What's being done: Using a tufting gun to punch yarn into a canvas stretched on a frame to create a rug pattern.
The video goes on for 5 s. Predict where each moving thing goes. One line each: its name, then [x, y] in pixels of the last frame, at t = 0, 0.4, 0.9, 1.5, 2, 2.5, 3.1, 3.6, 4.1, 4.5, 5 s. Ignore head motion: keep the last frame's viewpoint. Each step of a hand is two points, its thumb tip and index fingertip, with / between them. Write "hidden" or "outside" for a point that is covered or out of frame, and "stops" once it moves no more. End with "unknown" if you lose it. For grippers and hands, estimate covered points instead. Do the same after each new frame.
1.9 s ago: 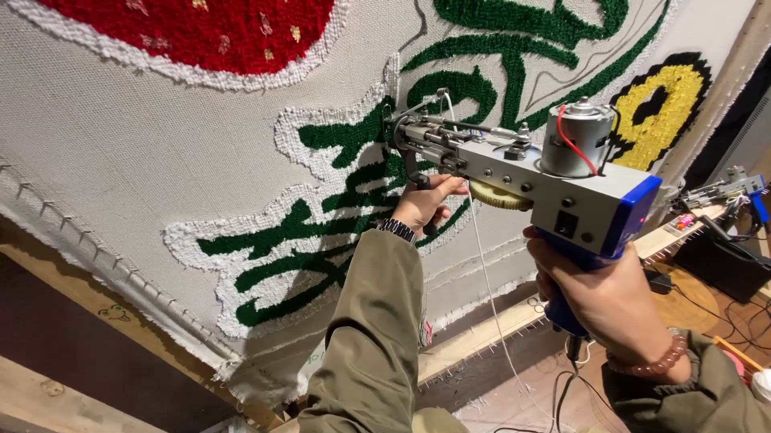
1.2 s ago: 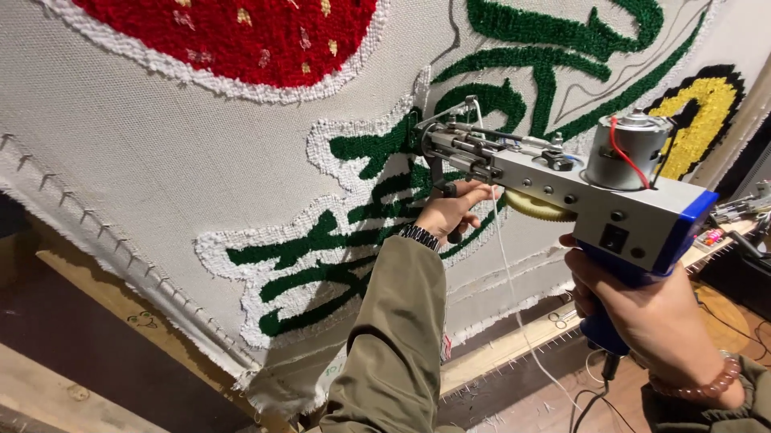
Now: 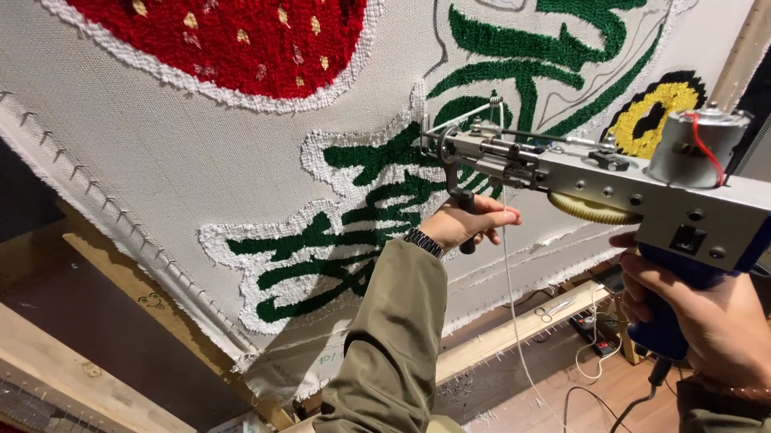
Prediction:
silver and blue tufting gun: [644, 202] [667, 202] [618, 197] [600, 191] [557, 193] [547, 188] [571, 187] [648, 199] [612, 199] [604, 193] [612, 192]
left hand: [516, 218]/[520, 218] [523, 218]/[528, 206] [509, 216]/[513, 217] [502, 206]/[506, 204] [485, 190]/[488, 193] [477, 186]/[478, 187] [493, 195]/[497, 187] [518, 203]/[523, 201] [511, 213]/[513, 206] [506, 205]/[503, 208] [510, 207]/[514, 209]
right hand: [625, 263]/[603, 246] [647, 265]/[621, 244] [613, 266]/[616, 265] [597, 255]/[594, 247] [549, 262]/[556, 246] [551, 266]/[588, 232] [572, 258]/[570, 232] [637, 263]/[611, 241] [607, 266]/[606, 258] [599, 259]/[600, 252] [604, 259]/[602, 253]

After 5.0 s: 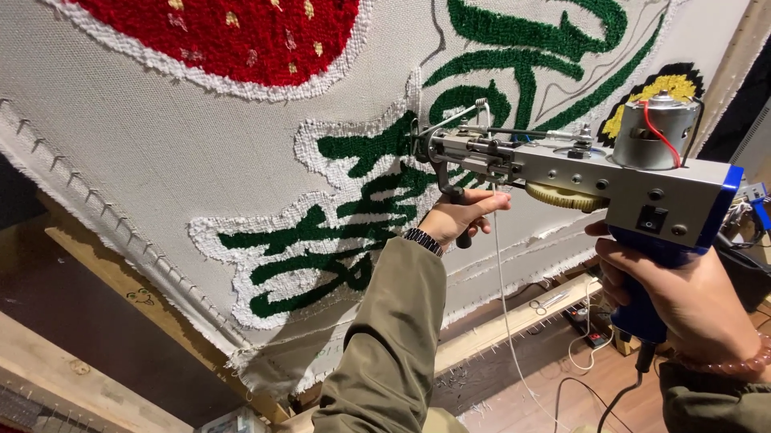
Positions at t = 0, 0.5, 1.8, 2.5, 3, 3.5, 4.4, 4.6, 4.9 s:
silver and blue tufting gun: [608, 183] [598, 177] [547, 165] [596, 176] [652, 179] [613, 180] [592, 169] [585, 167] [572, 167]
left hand: [505, 199]/[509, 200] [502, 208]/[498, 212] [477, 174]/[480, 172] [498, 190]/[501, 197] [521, 195]/[524, 195] [505, 203]/[508, 206] [499, 192]/[502, 193] [495, 183]/[497, 189] [489, 178]/[490, 180]
right hand: [601, 250]/[598, 244] [595, 246]/[593, 245] [547, 238]/[552, 209] [591, 240]/[584, 229] [645, 247]/[611, 229] [609, 247]/[601, 242] [590, 231]/[577, 229] [579, 231]/[567, 221] [570, 233]/[565, 222]

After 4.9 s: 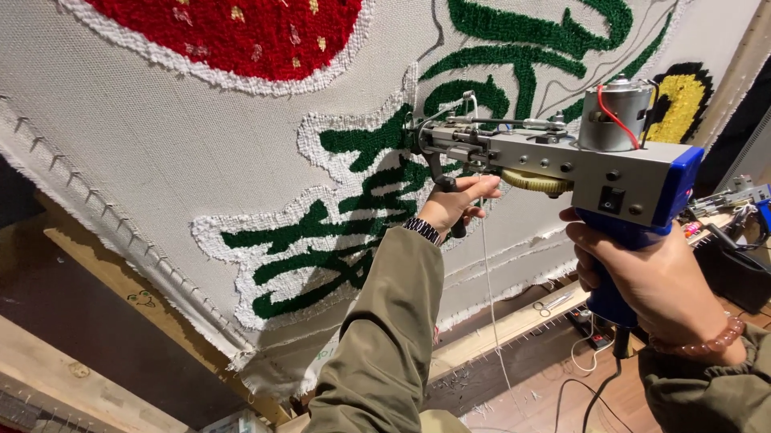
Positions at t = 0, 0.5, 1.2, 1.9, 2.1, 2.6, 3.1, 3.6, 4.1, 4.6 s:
silver and blue tufting gun: [581, 166] [552, 168] [584, 168] [662, 178] [670, 182] [615, 196] [522, 249] [451, 294] [477, 328] [489, 334]
left hand: [495, 178]/[495, 180] [478, 174]/[481, 177] [493, 177]/[496, 174] [530, 189]/[532, 191] [533, 194]/[533, 193] [500, 224]/[498, 215] [420, 280]/[434, 294] [377, 328]/[392, 341] [396, 346]/[407, 358] [411, 347]/[419, 359]
right hand: [580, 233]/[574, 222] [556, 245]/[579, 209] [575, 232]/[571, 212] [652, 248]/[621, 234] [655, 247]/[626, 232] [644, 241]/[607, 242] [567, 276]/[554, 271] [549, 283]/[544, 294] [564, 314]/[562, 311] [558, 311]/[551, 307]

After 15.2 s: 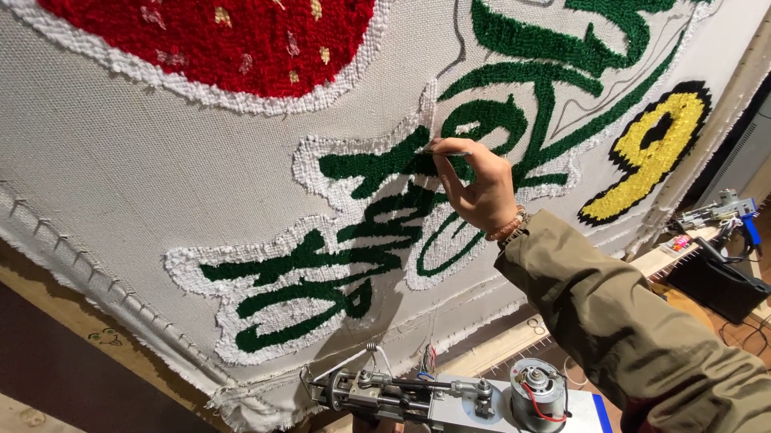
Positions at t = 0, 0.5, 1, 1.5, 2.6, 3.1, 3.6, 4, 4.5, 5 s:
silver and blue tufting gun: hidden hidden [456, 381] [430, 358] [581, 271] [650, 261] [665, 268] [686, 256] [683, 216] [657, 213]
thin metal tweezers: [434, 147] [505, 196] [539, 303] [552, 319] hidden hidden hidden hidden hidden hidden
right hand: [438, 156]/[433, 152] [490, 200]/[486, 193] [550, 317]/[534, 304] [532, 345]/[525, 344] [612, 312]/[617, 327] [706, 304]/[668, 301] [714, 326]/[691, 338] [702, 336]/[691, 334] [700, 311]/[678, 292] [664, 298]/[651, 280]

